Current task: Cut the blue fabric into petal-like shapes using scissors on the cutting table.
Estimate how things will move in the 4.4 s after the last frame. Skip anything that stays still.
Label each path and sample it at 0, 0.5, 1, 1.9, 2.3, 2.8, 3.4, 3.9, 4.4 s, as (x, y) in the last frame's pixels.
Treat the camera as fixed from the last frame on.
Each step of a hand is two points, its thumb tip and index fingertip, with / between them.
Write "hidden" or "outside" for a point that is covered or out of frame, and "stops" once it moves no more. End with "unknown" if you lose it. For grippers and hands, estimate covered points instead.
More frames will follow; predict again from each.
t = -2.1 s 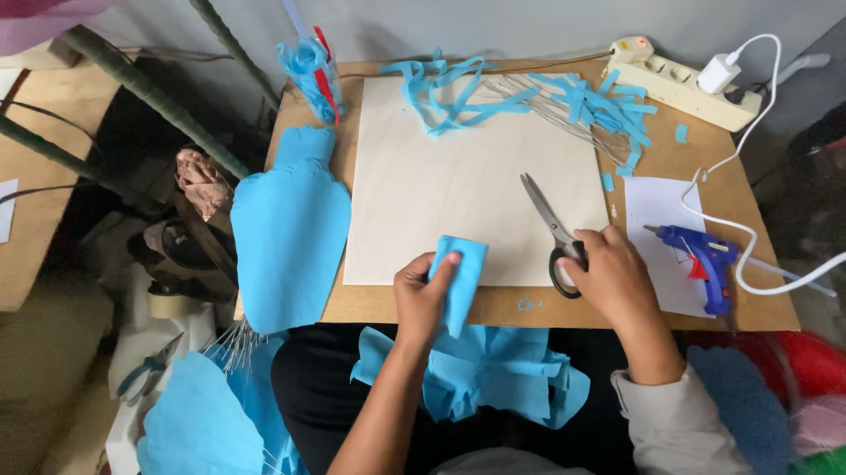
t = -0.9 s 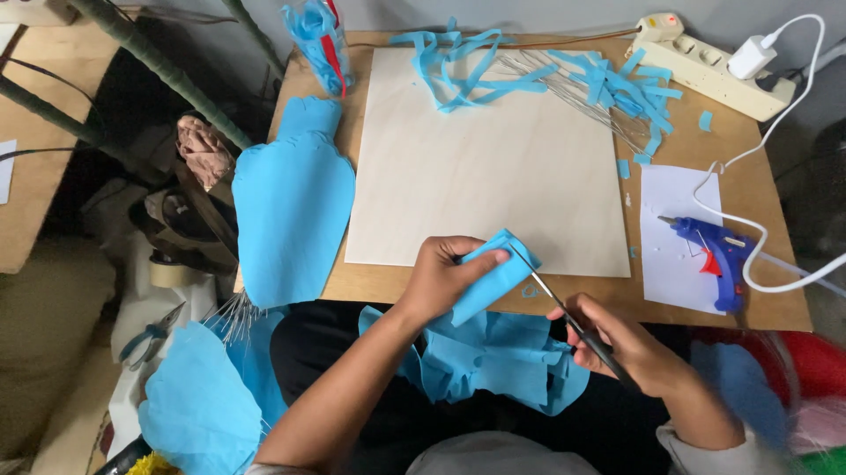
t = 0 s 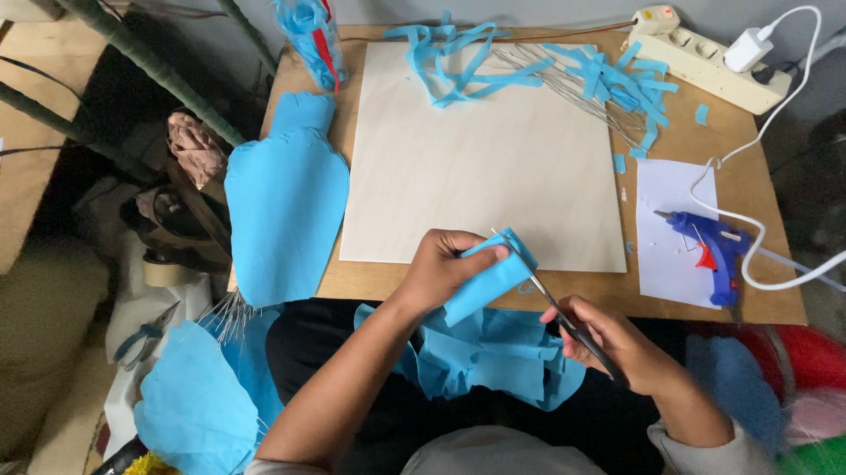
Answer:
black-handled scissors: (555, 306) (556, 310) (557, 310) (601, 300) (588, 293) (601, 282) (570, 288) (546, 301) (539, 298)
folded blue fabric piece: (489, 276) (487, 271) (494, 276) (441, 234) (465, 249) (467, 249) (468, 253) (462, 253) (480, 273)
left hand: (505, 252)/(496, 272) (502, 246)/(496, 264) (513, 254)/(508, 272) (443, 207)/(430, 237) (473, 222)/(455, 250) (474, 222)/(453, 252) (477, 232)/(474, 236) (473, 230)/(470, 235) (500, 251)/(497, 264)
right hand: (579, 304)/(546, 323) (561, 350)/(549, 333) (560, 347)/(550, 335) (632, 345)/(575, 327) (618, 334)/(563, 320) (658, 317)/(554, 300) (587, 329)/(542, 309) (565, 358)/(526, 316) (547, 314)/(525, 320)

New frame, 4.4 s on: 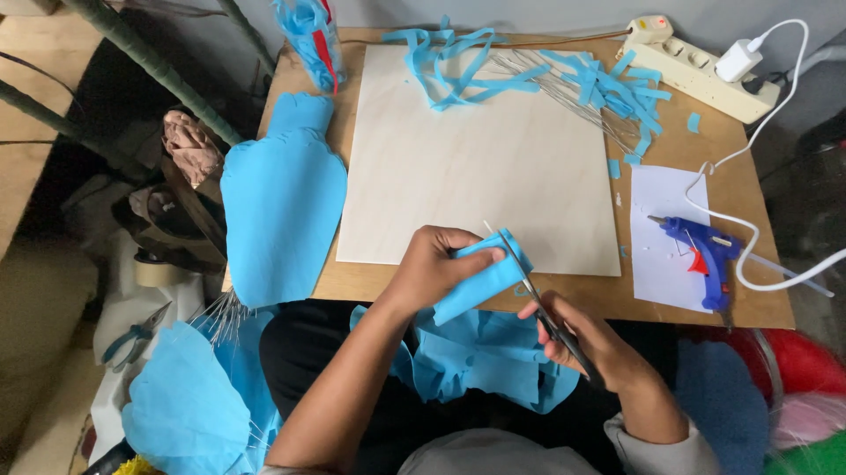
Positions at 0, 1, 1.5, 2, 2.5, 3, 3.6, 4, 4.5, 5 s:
black-handled scissors: (538, 301) (542, 303) (544, 301) (546, 298) (545, 297) (558, 273) (584, 256) (578, 249) (582, 249) (534, 282)
folded blue fabric piece: (481, 276) (489, 284) (495, 290) (502, 301) (501, 296) (503, 320) (500, 284) (489, 267) (494, 270) (476, 232)
left hand: (501, 254)/(498, 267) (516, 261)/(481, 285) (525, 272)/(509, 291) (535, 287)/(511, 304) (526, 283)/(528, 281) (536, 300)/(535, 296) (441, 250)/(503, 230) (520, 278)/(505, 257) (523, 280)/(503, 257) (501, 237)/(480, 222)
right hand: (546, 317)/(523, 323) (550, 329)/(531, 328) (547, 324)/(528, 327) (541, 341)/(540, 336) (528, 329)/(531, 327) (524, 310)/(533, 271) (531, 281)/(554, 255) (521, 272)/(546, 246) (529, 271)/(553, 244) (496, 309)/(505, 277)

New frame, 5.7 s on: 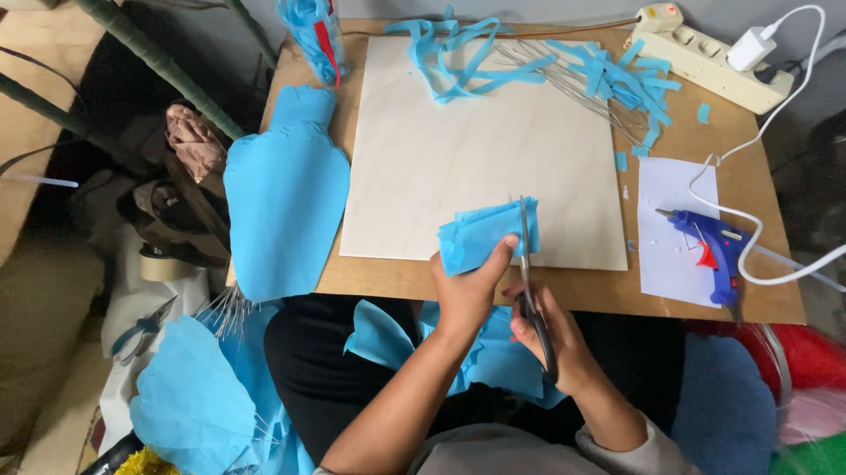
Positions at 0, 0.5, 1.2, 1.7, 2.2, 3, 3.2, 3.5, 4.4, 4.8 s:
black-handled scissors: (526, 281) (525, 283) (534, 284) (543, 281) (549, 273) (557, 262) (587, 261) (592, 255) (522, 286) (523, 285)
folded blue fabric piece: (486, 235) (485, 232) (499, 244) (507, 252) (513, 260) (502, 259) (504, 265) (509, 263) (484, 235) (488, 237)
left hand: (511, 238)/(494, 264) (509, 235)/(490, 264) (524, 248)/(496, 281) (539, 267)/(530, 272) (541, 271)/(533, 276) (540, 266)/(514, 249) (534, 266)/(521, 257) (528, 264)/(510, 280) (499, 239)/(491, 245) (505, 239)/(496, 249)
right hand: (512, 320)/(506, 297) (510, 319)/(504, 306) (520, 317)/(512, 302) (522, 310)/(515, 295) (529, 303)/(524, 286) (533, 287)/(533, 270) (537, 282)/(555, 256) (543, 278)/(562, 253) (506, 319)/(502, 299) (505, 318)/(503, 298)

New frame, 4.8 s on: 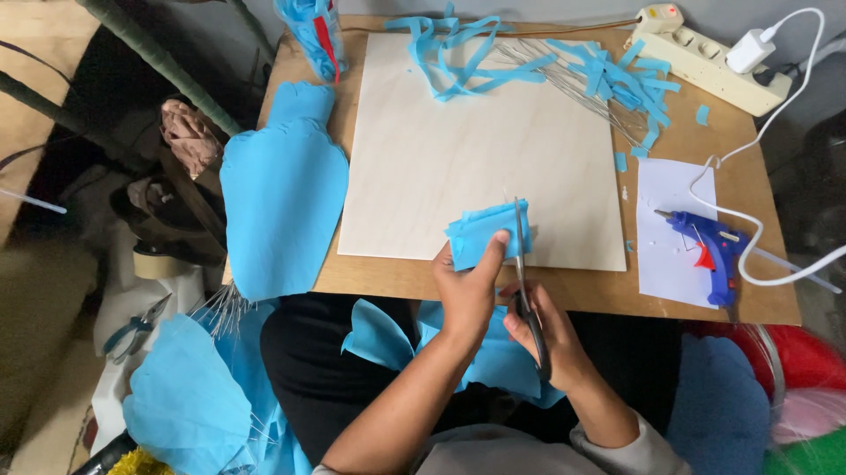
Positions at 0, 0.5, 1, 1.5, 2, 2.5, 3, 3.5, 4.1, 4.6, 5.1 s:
black-handled scissors: (522, 284) (527, 278) (534, 274) (537, 272) (540, 273) (540, 273) (546, 265) (510, 322) (471, 320) (550, 225) (541, 218)
folded blue fabric piece: (488, 235) (495, 237) (504, 243) (508, 243) (517, 251) (515, 251) (519, 256) (369, 227) (329, 242) (395, 243) (481, 257)
narrow blue fabric strip: hidden hidden hidden hidden hidden hidden hidden hidden hidden (547, 196) (531, 202)
left hand: (505, 237)/(496, 248) (512, 241)/(500, 251) (527, 247)/(513, 265) (514, 236)/(507, 231) (539, 242)/(531, 240) (522, 242)/(518, 241) (533, 244)/(529, 244) (361, 204)/(358, 214) (317, 211)/(320, 240) (393, 226)/(390, 235) (493, 243)/(487, 242)
right hand: (504, 317)/(502, 297) (509, 311)/(506, 301) (510, 302)/(509, 283) (514, 302)/(517, 289) (519, 304)/(521, 284) (520, 303)/(516, 291) (527, 292)/(524, 288) (504, 347)/(506, 319) (500, 335)/(481, 309) (550, 245)/(561, 223) (500, 257)/(517, 228)

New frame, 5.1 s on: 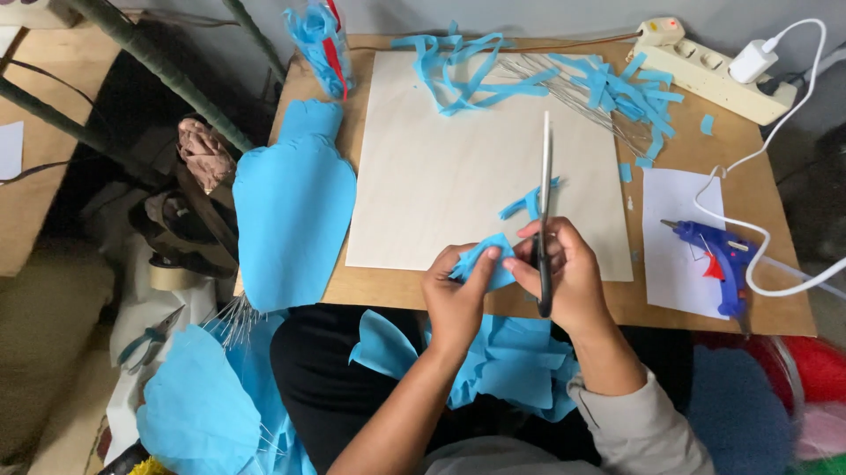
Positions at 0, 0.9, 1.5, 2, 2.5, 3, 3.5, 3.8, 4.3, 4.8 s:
black-handled scissors: (545, 224) (525, 305) (526, 302) (524, 302) (530, 297) (534, 291) (537, 287) (540, 280) (567, 243) (548, 258)
folded blue fabric piece: (486, 263) (489, 244) (496, 249) (497, 250) (504, 259) (510, 266) (514, 266) (518, 267) (510, 258) (496, 241)
left hand: (498, 248)/(492, 248) (484, 232)/(475, 249) (494, 235)/(485, 252) (495, 233)/(480, 254) (508, 242)/(494, 261) (513, 248)/(500, 267) (522, 249)/(509, 265) (526, 250)/(511, 262) (519, 243)/(511, 257) (487, 227)/(482, 243)
right hand: (506, 263)/(521, 234) (513, 345)/(506, 324) (512, 342)/(506, 319) (513, 337)/(509, 324) (516, 335)/(512, 321) (520, 329)/(515, 318) (521, 319)/(516, 298) (527, 308)/(515, 282) (530, 265)/(544, 244) (524, 283)/(524, 261)

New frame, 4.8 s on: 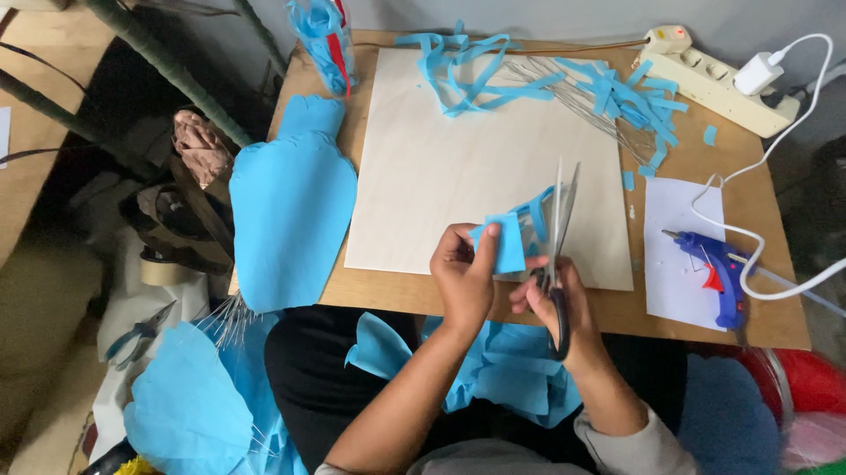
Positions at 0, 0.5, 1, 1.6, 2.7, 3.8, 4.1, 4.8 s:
black-handled scissors: (553, 261) (519, 296) (520, 294) (524, 291) (533, 279) (565, 259) (568, 258) (602, 254)
folded blue fabric piece: (501, 243) (498, 237) (502, 241) (508, 250) (519, 261) (516, 269) (518, 271) (540, 279)
left hand: (493, 228)/(487, 244) (489, 221)/(484, 239) (498, 225)/(491, 242) (506, 233)/(497, 253) (519, 241)/(508, 261) (515, 249)/(505, 272) (517, 256)/(506, 278) (511, 260)/(528, 271)
right hand: (528, 285)/(528, 263) (506, 333)/(502, 316) (506, 330)/(505, 315) (511, 329)/(506, 313) (516, 312)/(513, 296) (538, 277)/(535, 258) (528, 282)/(540, 258) (562, 285)/(554, 252)

